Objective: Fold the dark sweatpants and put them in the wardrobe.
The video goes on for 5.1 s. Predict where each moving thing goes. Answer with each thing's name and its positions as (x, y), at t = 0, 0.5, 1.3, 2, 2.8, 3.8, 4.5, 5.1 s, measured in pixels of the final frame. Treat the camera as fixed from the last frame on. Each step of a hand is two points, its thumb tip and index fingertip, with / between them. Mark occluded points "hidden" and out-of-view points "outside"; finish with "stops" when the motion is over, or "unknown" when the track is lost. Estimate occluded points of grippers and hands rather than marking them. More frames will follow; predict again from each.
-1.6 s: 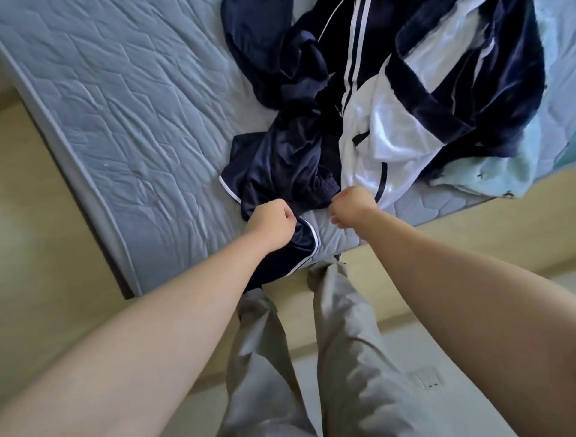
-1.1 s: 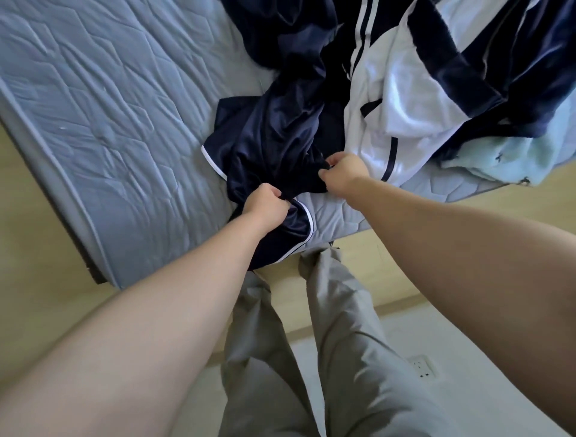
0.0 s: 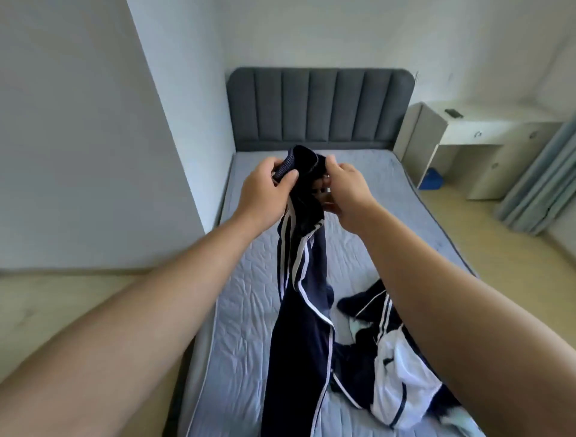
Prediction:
dark sweatpants with white stripes: (301, 311) (264, 220) (266, 214) (276, 219) (275, 178) (291, 204) (294, 208) (304, 213)
left hand: (293, 171)/(288, 171) (246, 16)/(248, 31) (193, 54)/(180, 44) (288, 71)/(272, 80) outside (185, 75)/(200, 78) (239, 54)/(271, 54) (299, 95)/(288, 72)
right hand: (329, 159)/(317, 178) (312, 133)/(296, 103) (296, 40)/(295, 20) (307, 101)/(285, 75) (314, 71)/(340, 76) (349, 73)/(347, 56) (350, 89)/(318, 102) (310, 71)/(328, 88)

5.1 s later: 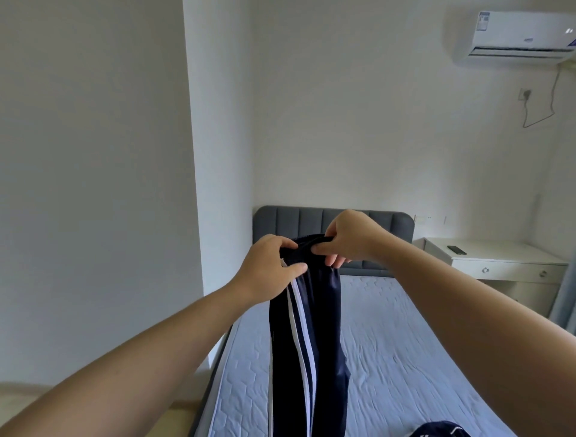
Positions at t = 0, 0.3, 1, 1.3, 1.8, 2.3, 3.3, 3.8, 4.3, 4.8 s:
dark sweatpants with white stripes: (309, 356) (298, 354) (293, 347) (301, 342) (305, 345) (282, 349) (263, 327) outside outside outside
left hand: (305, 264)/(298, 248) (286, 253)/(296, 244) (276, 250)/(275, 247) (278, 240)/(277, 238) (286, 263)/(288, 269) (275, 280)/(269, 281) (249, 325)/(249, 318) outside outside outside
right hand: (313, 249)/(326, 259) (322, 273)/(328, 272) (309, 250)/(330, 248) (311, 241)/(329, 240) (326, 268)/(325, 264) (302, 281)/(300, 279) (281, 322)/(278, 319) outside outside outside

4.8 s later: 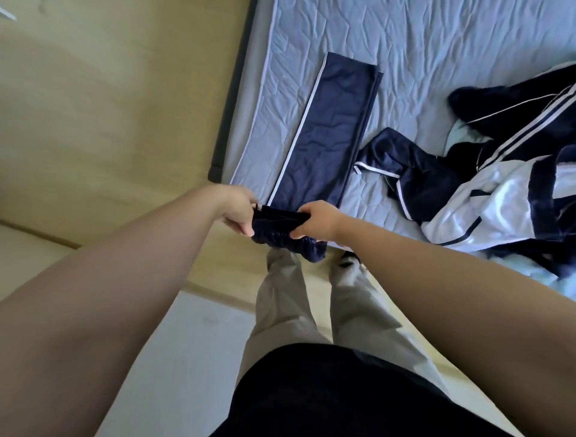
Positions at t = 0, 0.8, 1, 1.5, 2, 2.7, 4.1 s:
dark sweatpants with white stripes: (320, 162) (331, 142) (331, 145) (332, 144) (332, 143) (336, 135) (320, 171)
left hand: (247, 233)/(256, 222) (343, 57)/(336, 61) (345, 58)/(338, 57) (350, 61)/(343, 49) (347, 73)/(349, 57) (358, 145)/(330, 108) (302, 190)/(303, 205)
right hand: (293, 236)/(297, 229) (365, 75)/(373, 67) (365, 78)/(374, 70) (372, 78)/(379, 73) (367, 84)/(374, 75) (359, 70)/(368, 68) (314, 204)/(319, 206)

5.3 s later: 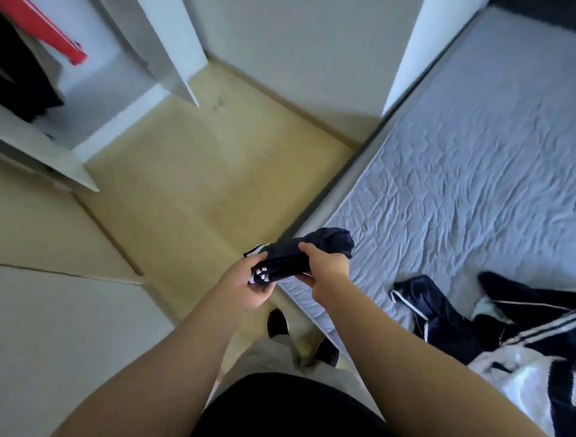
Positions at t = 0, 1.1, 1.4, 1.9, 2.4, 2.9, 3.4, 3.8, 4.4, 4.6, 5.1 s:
dark sweatpants with white stripes: (299, 254) outside outside outside outside outside outside outside outside outside hidden
left hand: (270, 254)/(273, 258) outside outside outside outside outside outside outside outside outside outside
right hand: (295, 245)/(306, 250) outside outside outside outside outside outside outside outside outside outside

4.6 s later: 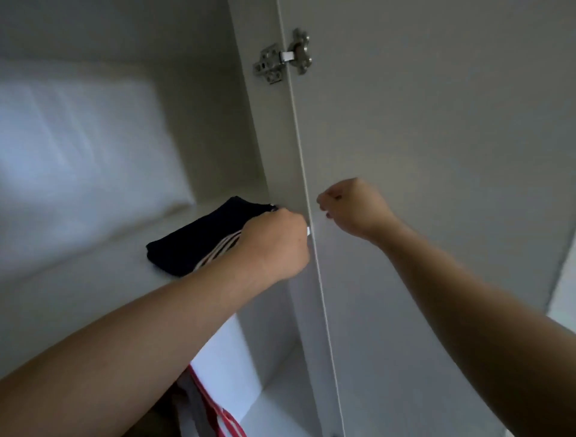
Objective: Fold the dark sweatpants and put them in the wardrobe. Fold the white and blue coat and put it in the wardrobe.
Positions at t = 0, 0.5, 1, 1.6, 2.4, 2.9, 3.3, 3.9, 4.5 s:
left hand: (295, 235)/(287, 241) outside unknown
right hand: (326, 197)/(334, 210) outside unknown

